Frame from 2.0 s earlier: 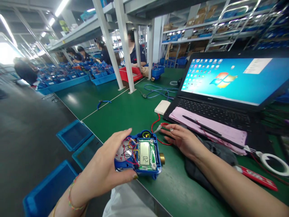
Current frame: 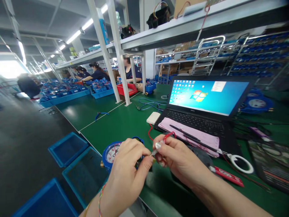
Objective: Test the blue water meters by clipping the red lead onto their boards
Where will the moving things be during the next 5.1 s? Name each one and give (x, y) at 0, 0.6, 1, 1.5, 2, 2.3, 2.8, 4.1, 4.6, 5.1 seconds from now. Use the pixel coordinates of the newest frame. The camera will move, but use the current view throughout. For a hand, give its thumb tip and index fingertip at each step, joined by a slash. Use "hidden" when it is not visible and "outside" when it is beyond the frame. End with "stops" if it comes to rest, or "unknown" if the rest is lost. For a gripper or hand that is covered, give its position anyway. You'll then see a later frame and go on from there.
red test lead with grey clip: (164, 139) (170, 143) (166, 145) (149, 156) (152, 158) (150, 158) (149, 161) (141, 161) (149, 159) (146, 159)
left hand: (150, 155)/(151, 162) (145, 154)/(145, 166) (135, 172)/(128, 146) (136, 176)/(127, 150) (136, 175)/(127, 151) (136, 177)/(126, 151) (134, 174)/(126, 151) (130, 170)/(126, 150) (132, 170)/(126, 149) (134, 172)/(126, 150)
right hand: (156, 143)/(155, 150) (151, 154)/(151, 151) (145, 155)/(147, 152) (130, 163)/(129, 163) (135, 165)/(130, 164) (133, 163)/(129, 164) (131, 164)/(130, 166) (127, 156)/(131, 164) (133, 159)/(132, 164) unknown

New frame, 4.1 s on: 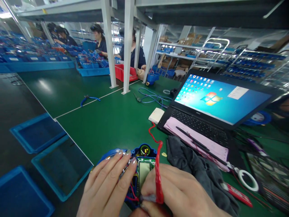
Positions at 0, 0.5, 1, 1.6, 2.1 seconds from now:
blue water meter: (134, 174) (131, 179) (131, 180) (133, 175) (133, 173)
red test lead with grey clip: (159, 189) (166, 187) (162, 187) (158, 187) (156, 187)
left hand: (137, 199)/(134, 168) (148, 211)/(135, 167) (149, 212)/(135, 169) (142, 198)/(134, 166) (139, 198)/(133, 167)

